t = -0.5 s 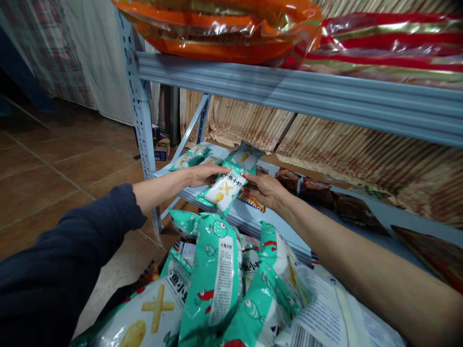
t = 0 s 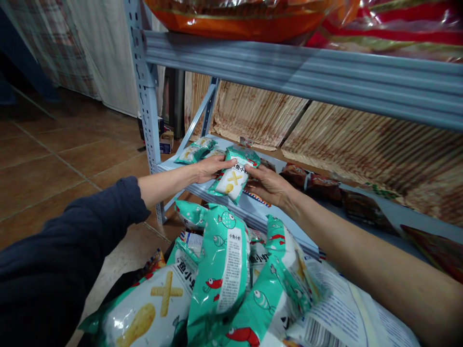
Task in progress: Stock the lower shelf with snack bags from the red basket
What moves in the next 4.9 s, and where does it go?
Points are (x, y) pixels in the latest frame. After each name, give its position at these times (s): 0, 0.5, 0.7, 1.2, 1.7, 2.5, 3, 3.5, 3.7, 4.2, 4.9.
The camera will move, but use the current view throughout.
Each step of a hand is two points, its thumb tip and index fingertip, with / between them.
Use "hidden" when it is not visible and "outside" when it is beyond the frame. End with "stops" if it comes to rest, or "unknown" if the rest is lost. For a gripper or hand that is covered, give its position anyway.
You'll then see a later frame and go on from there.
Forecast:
teal linked snack bags: (236, 174) (231, 164) (229, 162) (221, 164) (213, 164) (211, 149) (209, 151) (209, 153) (208, 154) (206, 150) (208, 150)
left hand: (238, 162)/(241, 163) (228, 189)/(237, 173) (229, 188)/(237, 174) (237, 157)/(239, 162) (231, 158)/(231, 160) (222, 144)/(222, 146) unknown
right hand: (244, 168)/(245, 165) (244, 167)/(248, 160) (245, 166)/(249, 158) (239, 169)/(242, 159) (228, 178)/(233, 163) (237, 178)/(248, 165) (237, 180)/(242, 169) (239, 180)/(241, 172) stops

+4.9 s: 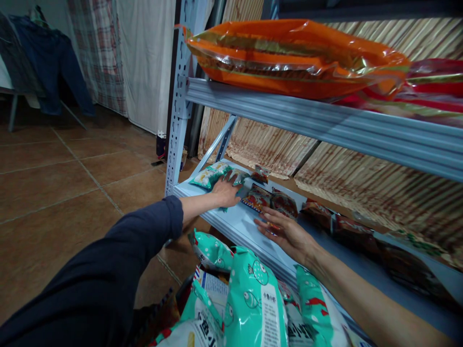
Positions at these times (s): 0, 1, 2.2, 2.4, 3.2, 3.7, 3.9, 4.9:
red and white snack bag: (270, 227) (270, 227) (270, 227) (270, 227) (285, 232) (278, 228) (278, 227) (282, 232)
left hand: (241, 201)/(242, 188) (241, 188)/(238, 180) unknown
right hand: (263, 217)/(263, 209) (265, 219)/(264, 211) (267, 219)/(265, 212) (267, 218)/(266, 212) (283, 221)/(280, 213) (272, 235)/(276, 217) (273, 237)/(273, 223) (276, 227)/(274, 220)

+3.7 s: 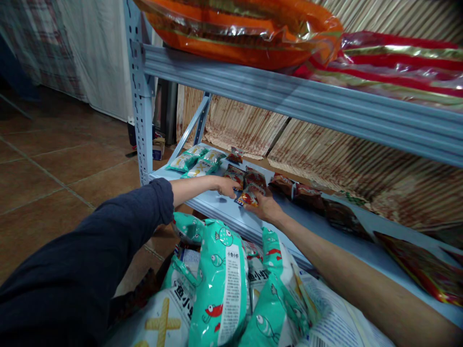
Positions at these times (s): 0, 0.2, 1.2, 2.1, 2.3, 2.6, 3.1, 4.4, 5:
red and white snack bag: (248, 199) (249, 198) (251, 201) (254, 205) (255, 207) stops
red and white snack bag: hidden hidden hidden outside outside outside (409, 309) (240, 190) (237, 183)
left hand: (232, 199)/(242, 195) (228, 199)/(238, 192) (245, 207)/(246, 211) (246, 222)/(252, 222) (334, 341)/(365, 327) unknown

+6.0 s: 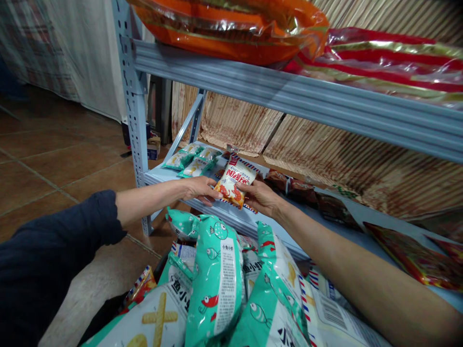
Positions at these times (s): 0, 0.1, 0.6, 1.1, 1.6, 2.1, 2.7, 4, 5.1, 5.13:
red and white snack bag: (237, 180) (236, 181) (231, 180) (231, 180) (238, 169) (225, 173) (228, 176) (227, 176) (227, 180) (227, 181)
left hand: (224, 197)/(225, 195) (226, 193)/(226, 194) (225, 190)/(223, 190) (221, 194)/(223, 194) (234, 171)/(235, 174) (227, 180)/(234, 173) (228, 167)/(228, 167) (217, 158)/(218, 160) (221, 158)/(224, 163) (221, 157)/(225, 163)
right hand: (235, 186)/(235, 180) (236, 186)/(235, 180) (234, 193)/(232, 183) (233, 194)/(231, 183) (236, 182)/(242, 170) (236, 179)/(236, 169) (236, 190)/(236, 182) (233, 196)/(233, 189) (224, 197)/(228, 173) (224, 198)/(228, 173)

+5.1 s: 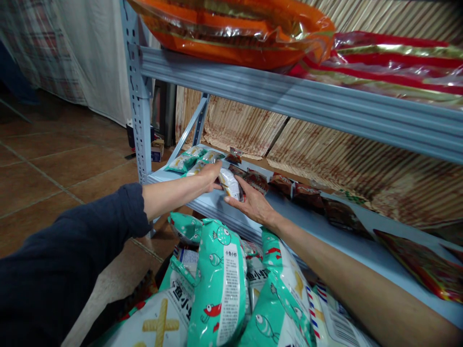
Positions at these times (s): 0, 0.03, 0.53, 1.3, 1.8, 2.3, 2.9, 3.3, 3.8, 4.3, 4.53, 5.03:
red and white snack bag: (229, 183) (230, 184) (243, 176) (240, 188) (232, 169) (230, 181) stops
left hand: (223, 161)/(227, 166) (224, 161)/(228, 166) (232, 174)/(233, 178) (235, 194)/(234, 192) (230, 172)/(228, 169) (231, 182)/(226, 180) (232, 195)/(231, 180) (231, 195)/(230, 182) (232, 195)/(230, 184) (231, 193)/(230, 186) (230, 192)/(230, 184) (249, 236)/(245, 237)
right hand: (227, 201)/(231, 177) (227, 202)/(231, 176) (246, 182)/(243, 176) (245, 185)/(241, 184) (256, 194)/(256, 186) unknown

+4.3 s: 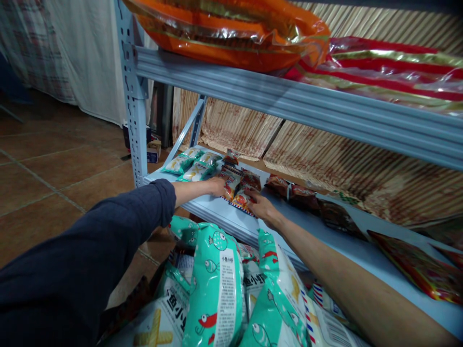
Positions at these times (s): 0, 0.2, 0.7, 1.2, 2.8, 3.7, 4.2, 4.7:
red and white snack bag: (244, 199) (244, 198) (251, 205) stops
white and orange linked snack bags: hidden hidden hidden outside hidden (370, 327) (284, 192) (251, 167)
left hand: (228, 195)/(227, 188) (226, 194)/(227, 186) (246, 241)/(242, 242) outside unknown
right hand: (245, 203)/(241, 193) (248, 202)/(244, 192) (245, 195)/(238, 189) (246, 191)/(245, 190) (250, 186)/(248, 182) unknown

